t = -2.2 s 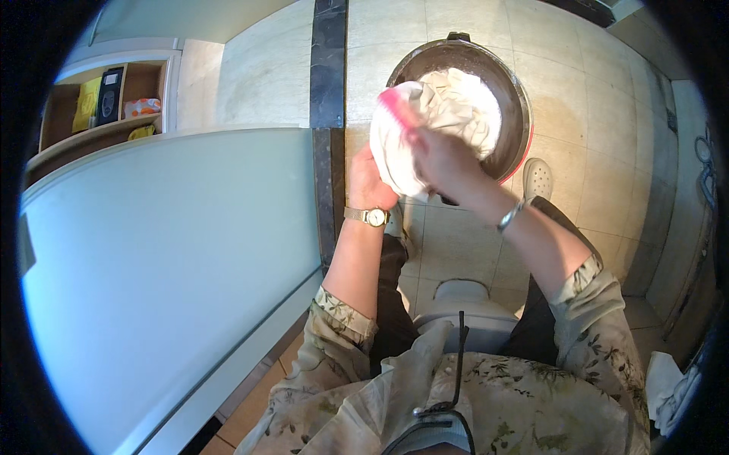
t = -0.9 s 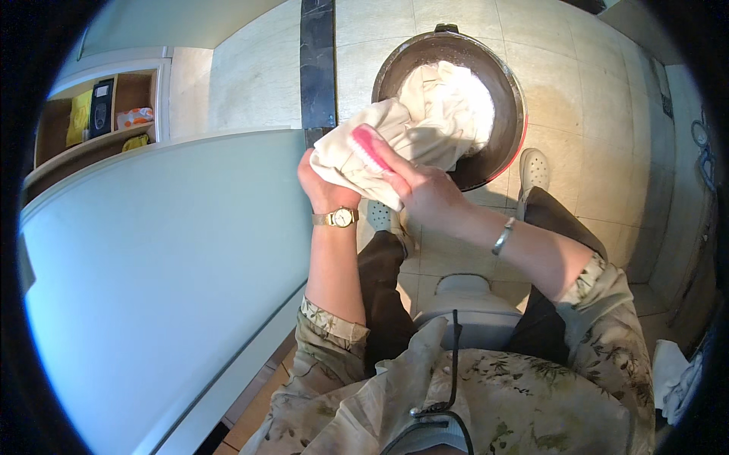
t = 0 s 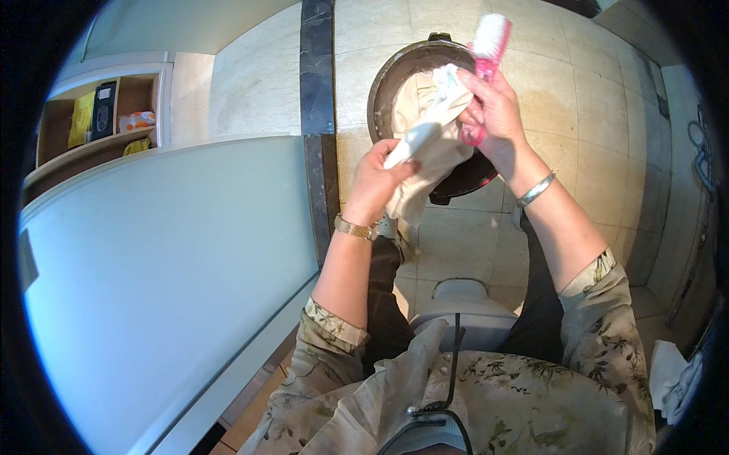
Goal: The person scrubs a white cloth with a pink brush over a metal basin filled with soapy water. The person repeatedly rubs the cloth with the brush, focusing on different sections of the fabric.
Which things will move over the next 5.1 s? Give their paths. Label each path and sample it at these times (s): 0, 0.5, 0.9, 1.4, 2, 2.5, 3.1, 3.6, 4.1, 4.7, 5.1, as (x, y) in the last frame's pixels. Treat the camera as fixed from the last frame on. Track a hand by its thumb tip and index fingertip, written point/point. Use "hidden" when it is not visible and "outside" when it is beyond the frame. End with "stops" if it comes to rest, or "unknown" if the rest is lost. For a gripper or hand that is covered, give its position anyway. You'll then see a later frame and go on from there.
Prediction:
white cloth: (428, 134) (422, 126) (407, 138) (417, 136) (437, 107) (434, 119) (434, 114) (429, 126) (436, 115) (442, 114) (420, 132)
pink scrub brush: (486, 66) (403, 130) (425, 132) (368, 163) (455, 108) (440, 118) (417, 134) (377, 168) (385, 127) (405, 121) (432, 114)
left hand: (418, 163)/(414, 152) (352, 159)/(358, 145) (353, 164)/(355, 153) (346, 167)/(348, 154) (435, 136)/(425, 101) (420, 124)/(418, 121) (394, 153)/(397, 149) (359, 154)/(373, 150) (370, 128)/(388, 117) (388, 128)/(404, 118) (396, 123)/(418, 113)
right hand: (455, 88)/(456, 68) (413, 151)/(407, 126) (420, 158)/(415, 137) (395, 189)/(380, 165) (448, 120)/(454, 117) (444, 134)/(446, 135) (419, 150)/(422, 151) (388, 192)/(380, 161) (394, 152)/(389, 124) (409, 146)/(404, 114) (428, 121)/(429, 108)

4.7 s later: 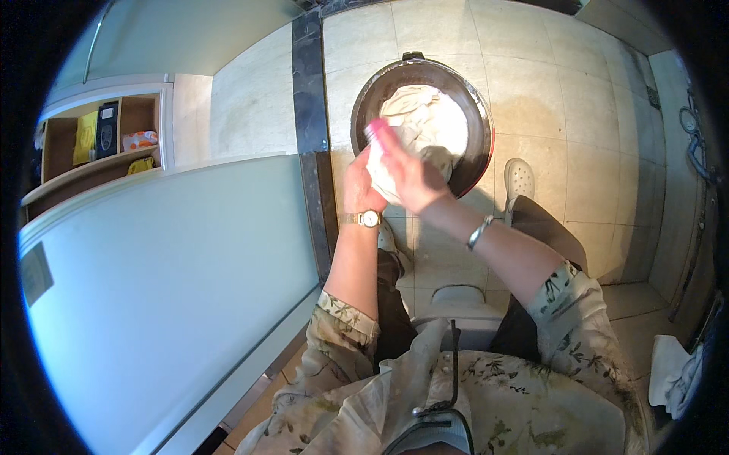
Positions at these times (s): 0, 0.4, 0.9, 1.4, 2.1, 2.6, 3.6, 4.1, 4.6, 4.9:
white cloth: (419, 131) (399, 149) (421, 129) (417, 134) (413, 143) (392, 156) (413, 143) (402, 153) (416, 136) (422, 132)
pink scrub brush: (384, 141) (410, 131) (401, 126) (383, 138) (363, 170) (397, 123) (362, 171) (412, 118) (393, 127) (399, 121)
left hand: (371, 147)/(385, 137) (377, 143)/(396, 132) (388, 171)/(395, 139) (377, 172)/(381, 136) (346, 152)/(365, 141) (376, 149)/(390, 137) (320, 148)/(374, 135) (382, 146)/(394, 135) (358, 148)/(373, 139) (360, 144)/(377, 135)
right hand: (389, 163)/(383, 134) (406, 139)/(407, 126) (396, 153)/(396, 130) (394, 158)/(386, 125) (373, 186)/(369, 162) (394, 150)/(393, 123) (372, 198)/(364, 166) (405, 135)/(417, 117) (396, 152)/(401, 132) (401, 151)/(403, 127)

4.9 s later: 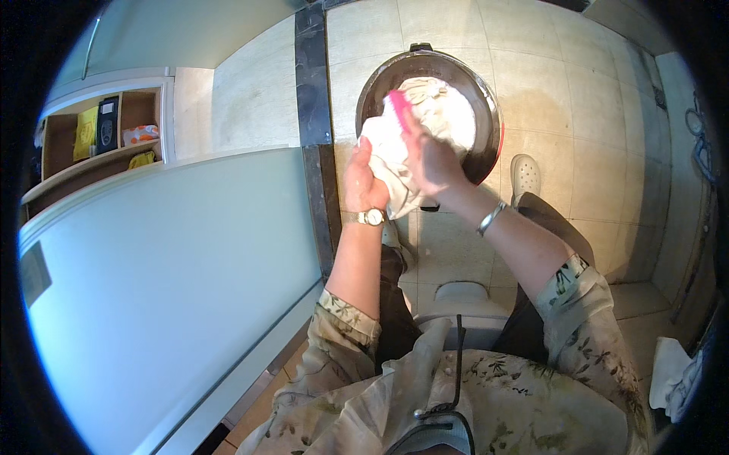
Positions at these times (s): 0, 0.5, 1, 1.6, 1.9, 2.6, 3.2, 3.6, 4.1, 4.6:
white cloth: (426, 125) (415, 135) (403, 145) (421, 137) (419, 137) (422, 126) (419, 126) (408, 132) (414, 126) (401, 140)
pink scrub brush: (402, 114) (363, 159) (409, 106) (371, 159) (376, 157) (477, 48) (371, 155) (354, 162) (404, 141) (419, 121)
left hand: (362, 137)/(379, 127) (356, 144)/(367, 133) (378, 141)/(379, 131) (369, 145)/(385, 137) (356, 144)/(372, 138) (383, 143)/(383, 131) (371, 149)/(382, 148) (338, 153)/(347, 147) (348, 148)/(359, 143) (408, 161)/(409, 150)
right hand: (405, 144)/(406, 119) (381, 175)/(378, 138) (412, 127)/(414, 97) (386, 184)/(381, 155) (388, 182)/(386, 151) (463, 55)/(458, 35) (378, 185)/(380, 147) (381, 182)/(376, 144) (401, 165)/(398, 147) (415, 136)/(412, 120)

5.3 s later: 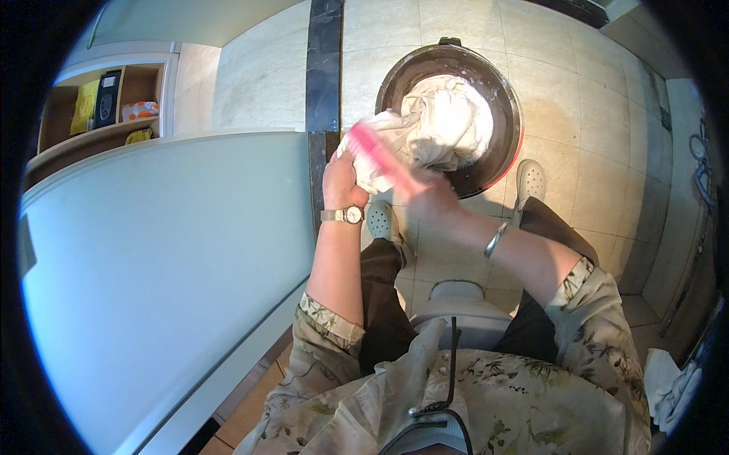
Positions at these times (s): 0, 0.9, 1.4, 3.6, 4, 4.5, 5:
white cloth: (421, 130) (403, 135) (414, 120) (401, 136) (410, 132) (443, 137) (446, 122)
pink scrub brush: (376, 154) (416, 110) (447, 50) (450, 111) (434, 118) (471, 125) (490, 119)
left hand: (350, 143)/(360, 136) (354, 134)/(372, 124) (419, 150)/(392, 111) (330, 142)/(338, 141) (339, 116)/(356, 114) (495, 212)/(470, 219) (431, 169)/(437, 153)
right hand: (395, 180)/(389, 153) (420, 145)/(433, 113) (423, 96)/(429, 54) (443, 123)/(448, 111) (427, 132)/(425, 122) (454, 130)/(439, 131) (469, 115)/(470, 87)

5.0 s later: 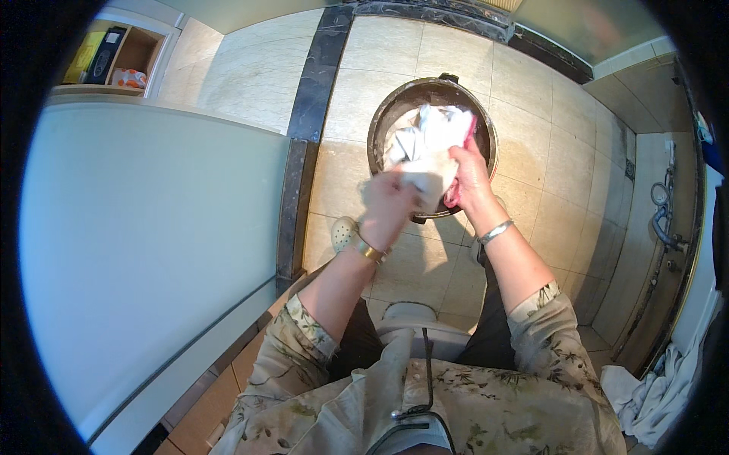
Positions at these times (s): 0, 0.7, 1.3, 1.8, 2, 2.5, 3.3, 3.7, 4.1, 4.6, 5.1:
white cloth: (428, 150) (409, 152) (418, 146) (392, 148) (376, 156) (407, 150) (389, 159) (382, 160) (398, 148) (387, 151) (391, 151)
pink scrub brush: (466, 154) (366, 164) (400, 156) (433, 136) (390, 137) (368, 167) (417, 145) (432, 110) (348, 155) (412, 148) (341, 170)
left hand: (410, 189)/(417, 176) (327, 142)/(344, 149) (371, 175)/(373, 180) (317, 142)/(325, 145) (320, 150)/(332, 150) (314, 148)/(334, 150) (305, 141)/(317, 144) (315, 165)/(303, 161) (317, 150)/(319, 144) (305, 142)/(314, 137) (298, 144)/(308, 138)
right hand: (449, 148)/(452, 124) (384, 179)/(379, 163) (407, 183)/(399, 158) (429, 164)/(437, 155) (386, 164)/(398, 136) (377, 181)/(382, 157) (415, 163)/(426, 144) (419, 140)/(432, 117) (366, 182)/(358, 159) (413, 167)/(412, 156) (366, 199)/(359, 176)

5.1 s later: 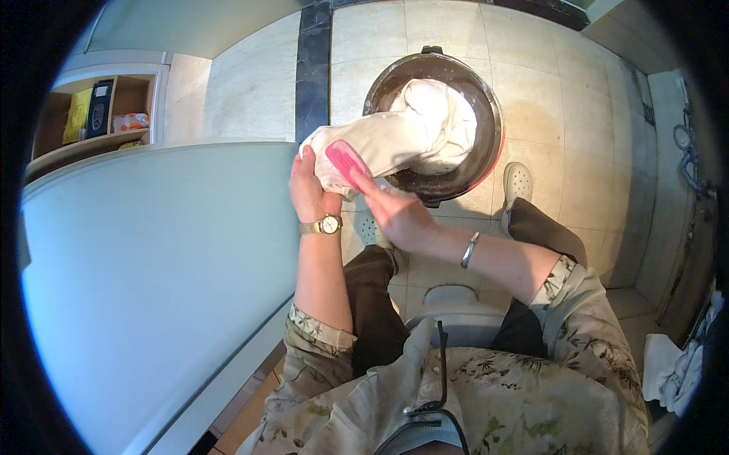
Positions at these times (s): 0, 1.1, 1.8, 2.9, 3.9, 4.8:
white cloth: (399, 136) (393, 136) (410, 125) (417, 138) (440, 118) (408, 140)
pink scrub brush: (350, 166) (414, 129) (430, 87) (370, 153) (476, 58) (434, 127)
left hand: (304, 148)/(313, 140) (319, 142)/(333, 135) (391, 155)/(380, 150) (347, 175)/(343, 154) (401, 167)/(404, 159) (375, 160)/(368, 136)
right hand: (380, 190)/(369, 168) (415, 150)/(407, 131) (447, 113)/(439, 92) (391, 189)/(380, 164) (469, 89)/(458, 56) (440, 144)/(434, 126)

